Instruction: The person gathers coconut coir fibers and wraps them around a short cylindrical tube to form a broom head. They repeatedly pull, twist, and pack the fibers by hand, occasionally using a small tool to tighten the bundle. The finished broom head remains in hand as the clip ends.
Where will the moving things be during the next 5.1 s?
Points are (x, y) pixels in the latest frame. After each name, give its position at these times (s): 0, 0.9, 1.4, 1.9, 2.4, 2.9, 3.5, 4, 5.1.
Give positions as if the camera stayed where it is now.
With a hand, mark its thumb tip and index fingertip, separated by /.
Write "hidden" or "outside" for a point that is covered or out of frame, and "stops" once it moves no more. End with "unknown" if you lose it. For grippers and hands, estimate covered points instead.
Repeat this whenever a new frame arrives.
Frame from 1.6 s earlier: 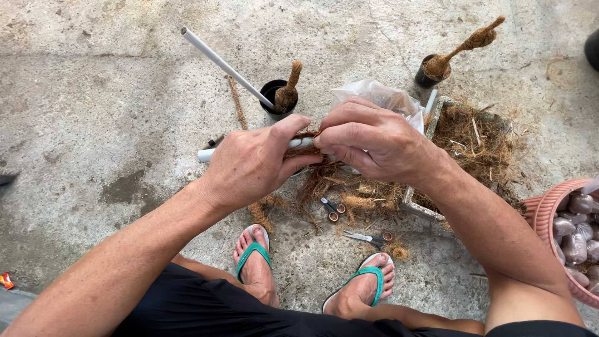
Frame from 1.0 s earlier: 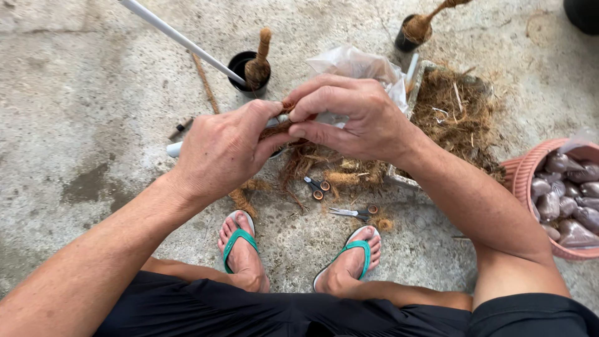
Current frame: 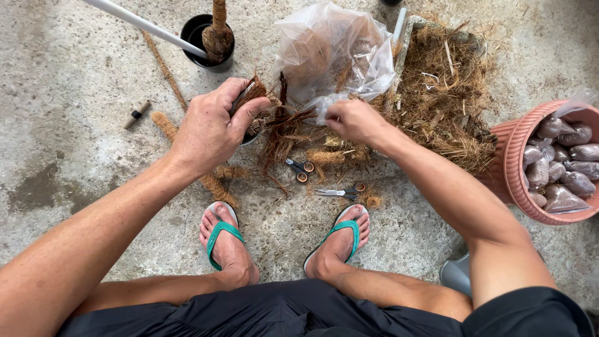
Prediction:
short pale PVC tube: (225, 118) (222, 129) (232, 138) (231, 133) (232, 135) (232, 136) (236, 137) (242, 136) (258, 143)
small tuft of brown coir: (251, 95) (261, 103) (267, 113) (264, 107) (261, 105) (263, 103) (268, 102) (269, 102) (251, 108)
long reddish-brown coir strip: hidden (388, 122) (388, 122) (388, 122) (388, 122) (388, 122) (388, 122) (389, 116) (317, 91)
left hand: (264, 103)/(255, 89) (268, 122)/(256, 106) (280, 134)/(269, 116) (275, 127)/(266, 110) (275, 130)/(266, 114) (274, 129)/(265, 113) (271, 127)/(263, 114) (272, 132)/(264, 122) (314, 115)/(321, 110)
right hand: (324, 123)/(325, 122) (305, 124)/(312, 125) (329, 116)/(328, 118) (313, 131)/(311, 124) (303, 129)/(303, 120) (303, 131)/(307, 127) (320, 133)/(321, 130) (393, 128)/(395, 115) (325, 111)/(324, 105)

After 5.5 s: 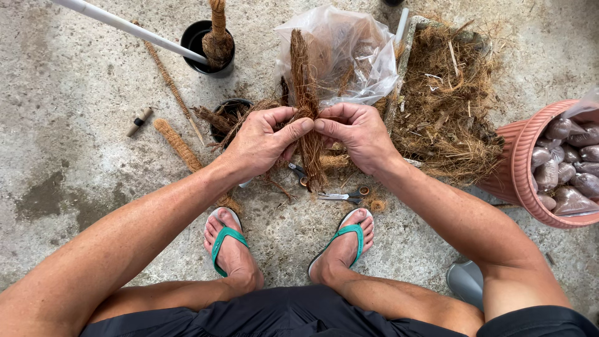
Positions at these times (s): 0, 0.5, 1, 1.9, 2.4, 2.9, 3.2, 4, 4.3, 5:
short pale PVC tube: (263, 157) (261, 154) (262, 151) (265, 146) (276, 148) (265, 172) (268, 161) stops
long reddish-brown coir strip: (306, 110) (309, 111) (314, 118) (334, 111) (359, 95) (453, 49) (396, 64) (305, 109) (310, 109) (340, 96)
thin loose bunch of coir strands: hidden hidden hidden hidden hidden (303, 126) (296, 106) hidden hidden (300, 122)
left hand: (308, 124)/(312, 128) (306, 125)/(311, 129) (303, 128)/(307, 131) (313, 137)/(309, 137) (319, 140)/(315, 138) (306, 169)/(302, 157) (307, 150)/(306, 134) (311, 128)/(316, 131) (313, 136)/(319, 135) (304, 140)/(310, 145)
right hand: (322, 123)/(319, 118) (326, 117)/(321, 114) (337, 106)/(337, 103) (361, 88)/(361, 90) (395, 68)/(393, 67) (457, 60)/(460, 62) (402, 77)/(405, 78) (328, 133)/(327, 119) (332, 127)/(330, 118) (351, 116)/(336, 99)

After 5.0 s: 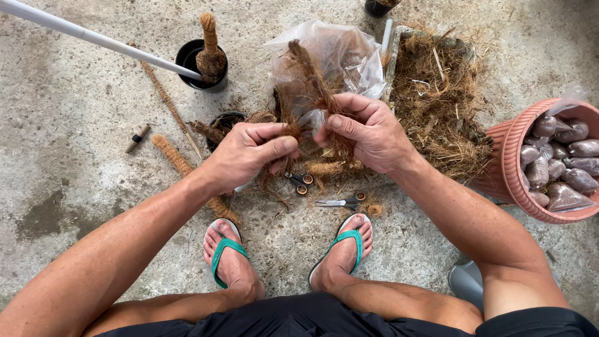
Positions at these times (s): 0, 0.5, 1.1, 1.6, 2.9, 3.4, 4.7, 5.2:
short pale PVC tube: (262, 163) (247, 148) (243, 146) (243, 146) (241, 150) (244, 152) (257, 154) (253, 152)
long reddish-brown coir strip: (321, 98) (297, 126) (302, 126) (289, 157) (292, 151) (295, 149) (297, 145) (293, 143)
thin loose bunch of coir strands: (289, 126) (284, 103) stops
left hand: (293, 143)/(301, 148) (293, 153)/(288, 137) (292, 147)/(293, 128) (285, 157)/(287, 124) (276, 150)/(284, 124) (274, 153)/(280, 125) (291, 159)/(287, 111) (283, 151)/(273, 140)
right hand: (336, 119)/(322, 104) (334, 131)/(318, 126) (338, 124)/(323, 124) (318, 156)/(313, 143) (301, 151)/(298, 134) (300, 146)/(296, 135) (284, 150)/(286, 138) (285, 147)/(288, 134)

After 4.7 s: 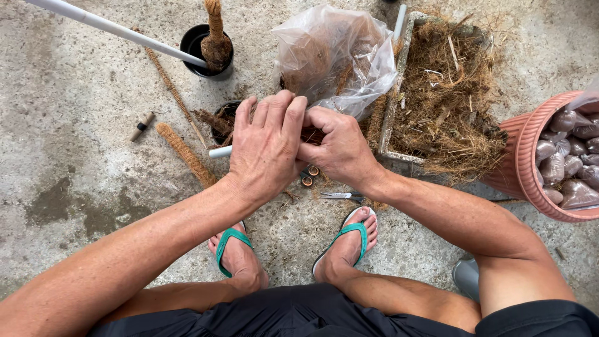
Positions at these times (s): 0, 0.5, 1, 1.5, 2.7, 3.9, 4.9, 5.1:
short pale PVC tube: (264, 145) (260, 143) (261, 141) (254, 149) (260, 165) (267, 166) (262, 152) (260, 152)
long reddish-brown coir strip: (305, 136) (301, 134) (302, 128) (290, 138) (289, 146) (279, 126) (265, 110) (266, 108)
left hand: (299, 150)/(296, 100) (290, 141)/(280, 130) (293, 140)/(289, 116) (289, 144)/(282, 138) (313, 167)/(299, 171) (291, 142)/(293, 139) (298, 110)/(305, 121) (293, 110)/(295, 127)
right hand: (292, 141)/(294, 128) (292, 137)/(296, 124) (294, 147)/(293, 111) (305, 157)/(273, 127) (313, 155)/(295, 131) (293, 157)/(289, 127) (278, 168)/(274, 144) (275, 171)/(268, 145)

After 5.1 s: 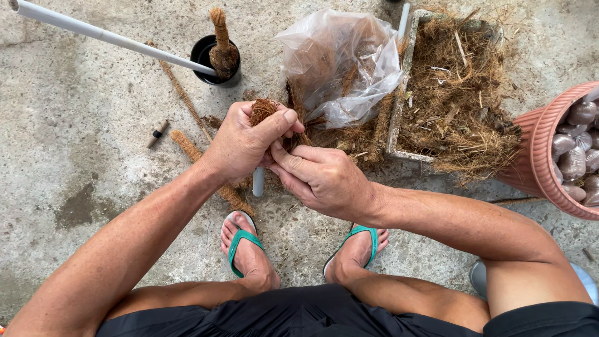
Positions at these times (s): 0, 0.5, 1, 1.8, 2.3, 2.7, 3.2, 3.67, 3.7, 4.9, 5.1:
long reddish-brown coir strip: (265, 115) (270, 127) (288, 171) (292, 159) (278, 117) (281, 127) (279, 115) (281, 104) (281, 103) (288, 132) (295, 147)
left hand: (291, 115)/(295, 132) (291, 129)/(279, 145) (313, 188)/(321, 174) (310, 186)/(308, 146) (301, 145)/(314, 96) (308, 152)/(301, 116) (298, 142)/(260, 46) (305, 122)/(286, 71) (305, 121)/(286, 73) (315, 145)/(313, 124) (318, 164)/(317, 146)
right hand: (275, 175)/(267, 149) (288, 178)/(296, 165) (305, 184)/(292, 170) (296, 186)/(279, 137) (282, 127)/(265, 92) (288, 141)/(270, 116) (295, 108)/(285, 92) (286, 126)/(279, 109) (286, 126)/(280, 109) (300, 153)/(294, 130) (303, 168)/(291, 139)

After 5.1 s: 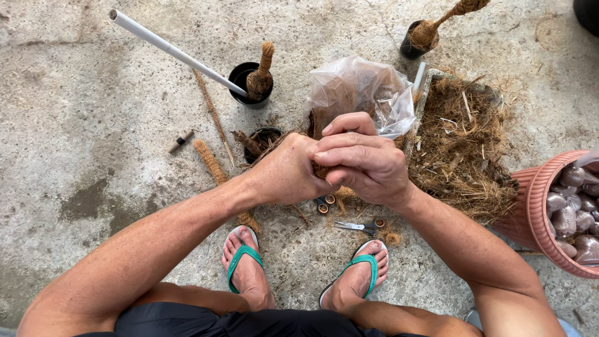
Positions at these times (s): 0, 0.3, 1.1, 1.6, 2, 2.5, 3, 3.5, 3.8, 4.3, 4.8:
short pale PVC tube: hidden hidden hidden hidden (284, 169) (281, 165) (276, 166) (270, 166) stops
long reddish-brown coir strip: (320, 167) (323, 170) (320, 173) (317, 177) (312, 187) (307, 183) (313, 174) (312, 165) stops
left hand: (337, 185)/(338, 170) (333, 195)/(337, 179) (330, 202)/(345, 167) (323, 191)/(339, 163) (312, 198)/(324, 177) (312, 193)/(319, 178) (322, 189)/(326, 168) (320, 182)/(322, 159) (321, 181)/(317, 168) (333, 194)/(316, 172) (315, 162)/(310, 139)
right hand: (329, 185)/(320, 159) (333, 191)/(311, 156) (322, 194)/(309, 156) (331, 172)/(304, 153) (329, 178)/(305, 155) (319, 215)/(318, 187) (319, 204)/(312, 164) (324, 193)/(312, 157) (319, 187)/(312, 165) (319, 179)/(319, 166) (316, 166)/(314, 157)

